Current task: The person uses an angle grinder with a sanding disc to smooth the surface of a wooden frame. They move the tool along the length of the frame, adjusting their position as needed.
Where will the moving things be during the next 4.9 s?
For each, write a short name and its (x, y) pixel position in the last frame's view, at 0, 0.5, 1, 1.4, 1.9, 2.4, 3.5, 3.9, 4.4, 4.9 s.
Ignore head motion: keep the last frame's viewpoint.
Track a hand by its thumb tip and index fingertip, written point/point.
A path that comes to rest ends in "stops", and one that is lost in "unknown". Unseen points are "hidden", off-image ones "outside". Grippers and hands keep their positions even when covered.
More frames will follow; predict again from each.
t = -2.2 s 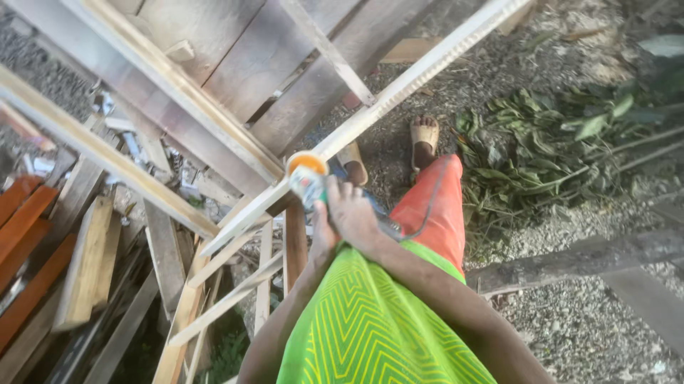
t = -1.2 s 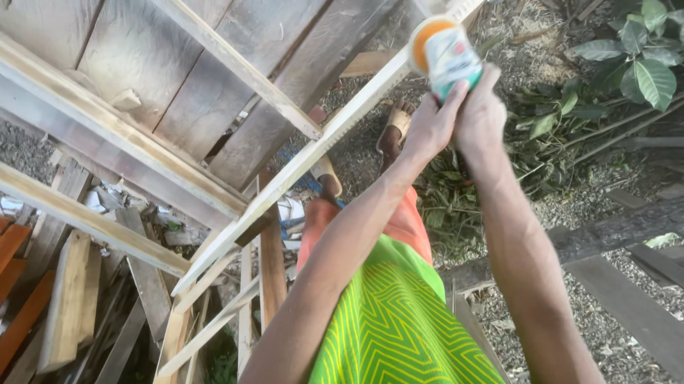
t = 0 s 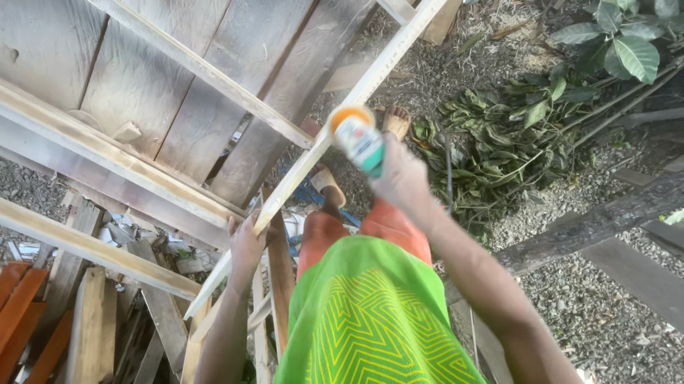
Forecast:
teal angle grinder with orange sanding disc and black cord: (370, 156) (404, 111) (378, 155) (498, 13) (404, 89) (401, 88) (512, 6) (309, 211) (258, 296) (237, 332)
left hand: (267, 224)/(259, 211) (287, 205)/(276, 192) (306, 185)/(295, 170) (307, 180)/(296, 167) (306, 177)/(293, 164) (308, 176)/(295, 165) (341, 177)/(323, 165) (313, 221)/(320, 210) (259, 304)/(266, 284) (232, 342)/(243, 316)
right hand: (372, 172)/(384, 140) (398, 130)/(427, 98) (382, 170)/(397, 134) (474, 38)/outside (407, 113)/(426, 70) (403, 115)/(425, 76) (488, 42)/outside (312, 230)/(307, 200) (269, 310)/(246, 288) (247, 339)/(226, 320)

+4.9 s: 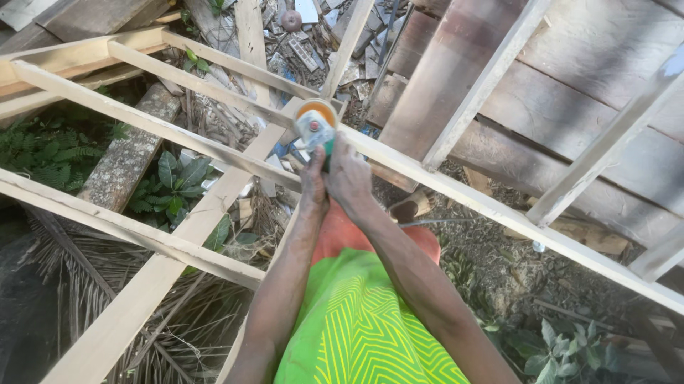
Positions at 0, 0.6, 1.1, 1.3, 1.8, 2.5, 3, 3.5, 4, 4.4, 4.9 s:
teal angle grinder with orange sanding disc and black cord: (324, 147) (302, 136) (284, 136) (294, 141) (341, 164) (404, 197) (477, 249) (516, 273) (437, 218) (555, 293) (500, 253)
left hand: (321, 149)/(330, 143) (299, 137)/(312, 134) (282, 138)/(298, 136) (290, 138)/(303, 135) (341, 164)/(344, 155) (404, 203)/(406, 199) (480, 256)/(474, 249) (519, 280)/(502, 269) (434, 220)/(435, 215) (565, 304)/(540, 284) (485, 210)/(490, 196)
right hand: (322, 164)/(344, 134) (307, 154)/(326, 122) (285, 155)/(305, 122) (293, 156)/(315, 124) (332, 183)/(364, 155) (392, 212)/(430, 198) (466, 251)/(500, 255) (508, 267)/(526, 277) (442, 233)/(470, 221) (556, 294)/(568, 302) (485, 260)/(522, 260)

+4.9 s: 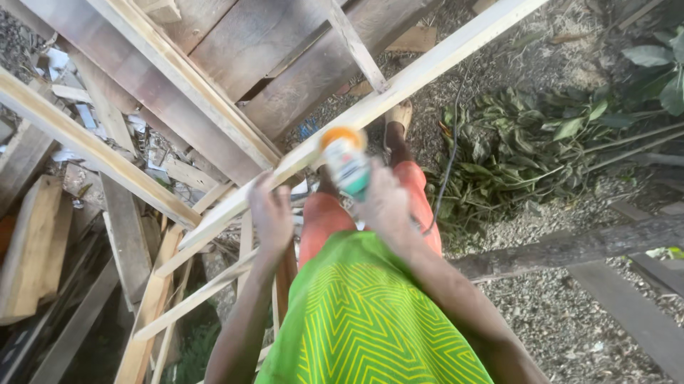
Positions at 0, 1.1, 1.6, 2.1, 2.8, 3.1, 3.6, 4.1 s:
teal angle grinder with orange sanding disc and black cord: (356, 181) (595, 67) (443, 149) (528, 77) (632, 33) outside outside outside
left hand: (286, 188)/(277, 175) (349, 129)/(342, 134) (345, 126)/(339, 132) (354, 113)/(344, 119) (386, 104)/(368, 108) (458, 74)/(442, 71) (528, 40)/(501, 55) (537, 37)/(511, 50)
right hand: (359, 199)/(375, 160) (558, 91)/(626, 57) (449, 165)/(467, 126) (507, 96)/(557, 62) (612, 63)/(671, 13) outside outside outside

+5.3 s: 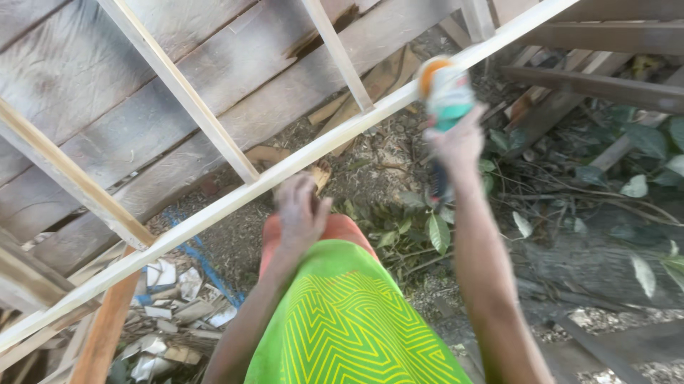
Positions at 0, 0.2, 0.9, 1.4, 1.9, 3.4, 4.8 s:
teal angle grinder with orange sanding disc and black cord: (450, 113) (350, 174) (384, 164) (522, 70) (486, 96) (606, 14) outside
left hand: (324, 198)/(307, 179) (343, 191)/(341, 180) (396, 162)/(391, 157) (542, 77)/(525, 79) (501, 100)/(485, 99) (631, 6)/(607, 15) outside
right hand: (433, 126)/(470, 106) (347, 183)/(368, 164) (381, 174)/(403, 147) (510, 88)/(545, 63) (489, 104)/(504, 82) (624, 12)/(626, 1) outside

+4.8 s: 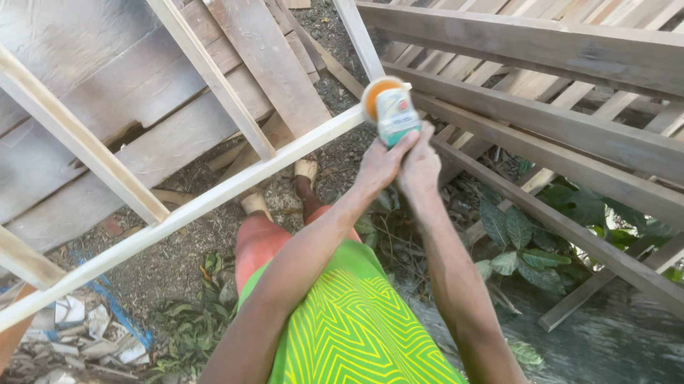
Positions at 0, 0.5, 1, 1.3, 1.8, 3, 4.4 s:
teal angle grinder with orange sanding disc and black cord: (401, 131) (268, 208) (386, 151) (404, 144) (165, 259) (395, 206) outside
left hand: (410, 137)/(401, 134) (282, 208)/(287, 195) (395, 158)/(393, 155) (409, 148)/(385, 154) (166, 259)/(184, 240) (241, 286)/(235, 283) (328, 203)/(328, 200)
right hand: (401, 138)/(415, 128) (277, 222)/(291, 186) (403, 151)/(395, 150) (402, 143)/(412, 138) (164, 280)/(167, 240) (404, 213)/(389, 181) outside

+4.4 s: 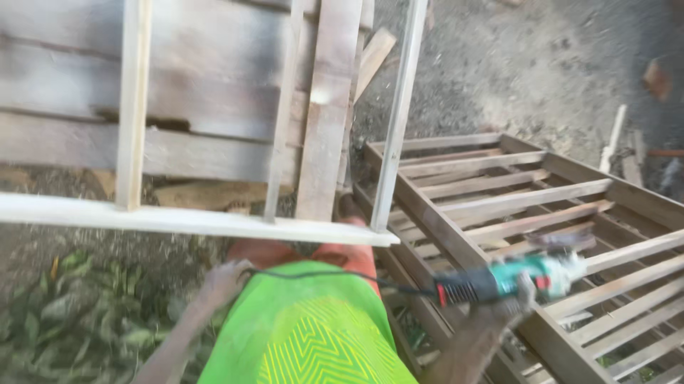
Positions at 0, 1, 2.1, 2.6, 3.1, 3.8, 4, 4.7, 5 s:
teal angle grinder with orange sanding disc and black cord: (515, 278) (387, 220) (390, 217) (381, 225) (388, 224) (426, 105) (456, 53) outside outside
left hand: (250, 275)/(251, 271) (377, 278)/(375, 275) (379, 292)/(375, 291) (383, 291)/(377, 290) (384, 288)/(378, 286) (412, 259)/(405, 253) (444, 233)/(437, 227) (423, 237)/(417, 233) (429, 217)/(423, 213)
right hand: (526, 272)/(520, 252) (397, 230)/(384, 198) (390, 224)/(384, 193) (385, 235)/(376, 203) (393, 236)/(385, 204) (424, 124)/(433, 88) (451, 74)/(466, 36) outside outside

